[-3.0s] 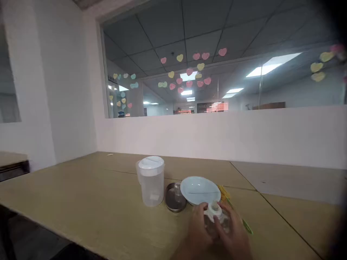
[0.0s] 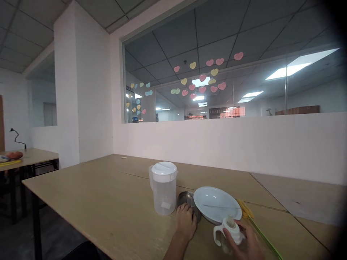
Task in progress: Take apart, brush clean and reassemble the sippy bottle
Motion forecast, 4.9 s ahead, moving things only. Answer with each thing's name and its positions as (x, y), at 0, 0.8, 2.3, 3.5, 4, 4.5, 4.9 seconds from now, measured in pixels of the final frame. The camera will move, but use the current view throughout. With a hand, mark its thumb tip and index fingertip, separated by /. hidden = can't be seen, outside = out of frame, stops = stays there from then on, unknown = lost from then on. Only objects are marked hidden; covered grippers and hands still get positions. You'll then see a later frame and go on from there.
clear dome cap: hidden hidden (228, 216) (225, 214) (227, 217) (233, 215) (241, 201)
white screw collar: (231, 226) (229, 223) (227, 223) (226, 222) (226, 225) (228, 225) (224, 222)
clear silicone nipple: (231, 220) (229, 218) hidden hidden hidden hidden (223, 216)
left hand: (194, 213)/(196, 210) (190, 213)/(194, 201) (232, 227)/(228, 209) (230, 238)/(215, 203) (234, 244)/(224, 212) (232, 245)/(224, 212) (233, 242)/(222, 212)
right hand: (227, 228)/(233, 221) (224, 227)/(231, 219) (227, 228)/(231, 211) (223, 224)/(228, 208) (225, 223)/(227, 214) (228, 224)/(232, 207) (244, 209)/(245, 196)

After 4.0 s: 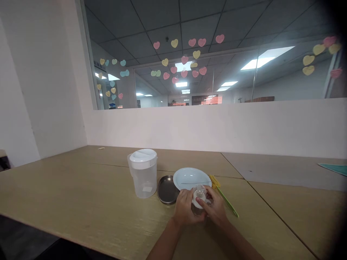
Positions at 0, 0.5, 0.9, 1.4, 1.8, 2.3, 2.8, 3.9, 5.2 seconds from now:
clear dome cap: (200, 192) (204, 190) (212, 177) (202, 186) (201, 186) hidden hidden hidden hidden
white screw collar: (199, 199) (201, 198) (198, 196) (196, 195) (197, 196) (196, 194) (196, 193) (213, 170) (200, 179)
weighted straw with clear top: hidden hidden hidden hidden hidden hidden hidden (200, 183) (196, 189)
left hand: (204, 211)/(197, 189) (203, 212)/(198, 188) (203, 210)/(196, 189) (202, 208)/(194, 189) (204, 209)/(196, 189) (197, 209)/(194, 185) (197, 209)/(191, 184) (200, 207)/(193, 184) (201, 206)/(194, 185)
right hand: (198, 197)/(200, 190) (200, 198)/(204, 184) (213, 184)/(215, 173) (208, 188)/(207, 175) (207, 188)/(203, 180) (194, 198)/(194, 187) (205, 190)/(203, 177) (210, 174)/(217, 167) (198, 180)/(201, 176)

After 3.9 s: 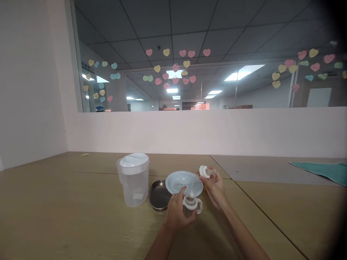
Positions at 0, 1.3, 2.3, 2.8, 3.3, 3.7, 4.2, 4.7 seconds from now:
white screw collar: (204, 172) (192, 182) (199, 178) (199, 180) (197, 187) (197, 189) (196, 190) (188, 189)
weighted straw with clear top: (193, 186) (189, 193) (187, 188) (186, 185) (183, 186) hidden hidden hidden
translucent pitcher with white lid: (135, 180) (135, 180) (135, 180) (135, 178) (143, 175) (155, 178) stops
left hand: (193, 211)/(185, 188) (194, 210)/(187, 189) (180, 197)/(169, 181) (147, 186)/(123, 183) (147, 187)/(133, 179) (151, 192)/(153, 181) (152, 192)/(154, 180) (154, 192)/(153, 181)
right hand: (202, 175)/(208, 168) (190, 183)/(193, 180) (200, 184)/(196, 180) (198, 189)/(190, 178) (193, 186)/(196, 185) (194, 190)/(193, 187) (195, 190)/(192, 189) (196, 186)/(193, 188)

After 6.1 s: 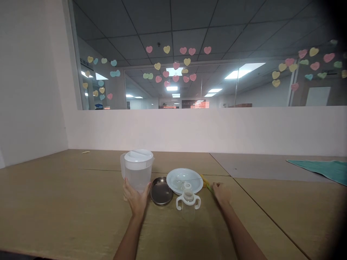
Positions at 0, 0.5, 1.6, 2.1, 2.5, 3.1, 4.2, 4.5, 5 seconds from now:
weighted straw with clear top: (180, 184) (180, 184) hidden (181, 184) (182, 184) (175, 174) (174, 173) (174, 174) (165, 168)
yellow sponge brush with green handle: (209, 188) (212, 197) (191, 167) (191, 169) (192, 169) (190, 168) (191, 173) (189, 179) (191, 173)
left hand: (148, 182)/(126, 178) (148, 182)/(125, 179) (179, 182)/(181, 185) (178, 185)/(186, 189) (179, 188)/(188, 191) (177, 176)/(177, 175) (176, 176)/(175, 175) (176, 176)/(174, 174) (166, 170)/(165, 170)
right hand: (216, 183)/(215, 188) (213, 202)/(216, 207) (198, 177)/(194, 178) (199, 179)/(194, 177) (199, 178)/(194, 178) (198, 175)/(194, 179) (201, 175)/(200, 184) (197, 178)/(198, 188) (201, 176)/(201, 184)

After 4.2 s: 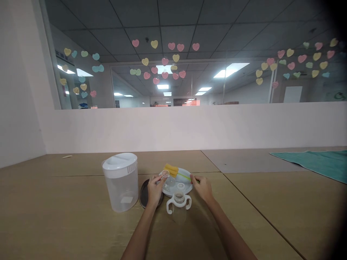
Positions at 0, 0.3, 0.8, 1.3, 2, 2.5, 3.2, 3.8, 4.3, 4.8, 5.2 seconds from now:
clear dome cap: hidden hidden hidden hidden hidden (157, 177) (165, 177) (151, 178) (154, 184) (153, 186) (152, 187)
weighted straw with clear top: (163, 175) (164, 176) (153, 171) (152, 184) (146, 193) stops
yellow sponge brush with green handle: (181, 175) (178, 181) (180, 175) (185, 176) (182, 182) (180, 173) (180, 180) (182, 173) (182, 174) (183, 176) (185, 175)
left hand: (166, 178)/(165, 176) (166, 178)/(165, 175) (156, 172)/(154, 172) (153, 185)/(153, 187) (164, 183)/(164, 177) (161, 178)/(162, 177) (165, 182)/(171, 173) (153, 177)/(148, 169) (155, 186)/(153, 173) (155, 184)/(158, 175) (170, 185)/(174, 179)
right hand: (192, 174)/(191, 184) (188, 178)/(190, 187) (192, 176)/(193, 183) (194, 176)/(196, 180) (188, 179)/(189, 185) (192, 174)/(191, 179) (189, 177)/(190, 183) (193, 174)/(192, 181) (192, 175)/(192, 181) (194, 173)/(194, 180) (196, 173)/(198, 182)

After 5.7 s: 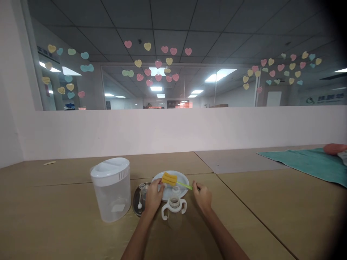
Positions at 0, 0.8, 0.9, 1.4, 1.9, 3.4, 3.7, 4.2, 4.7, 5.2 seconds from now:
white screw collar: (176, 189) (176, 189) (176, 189) (176, 189) (176, 189) (160, 184) (146, 190) (151, 200) (149, 200) (146, 202)
clear silicone nipple: (161, 184) (144, 189) (145, 190) hidden hidden hidden hidden hidden hidden hidden
left hand: (162, 185)/(163, 180) (146, 193)/(148, 196) (148, 194)/(149, 200) (145, 197)/(150, 195) (145, 194)/(148, 193) (159, 190)/(159, 184) (148, 192)/(147, 191) (148, 205)/(151, 200) (146, 203)/(151, 198) (179, 213)/(175, 196)

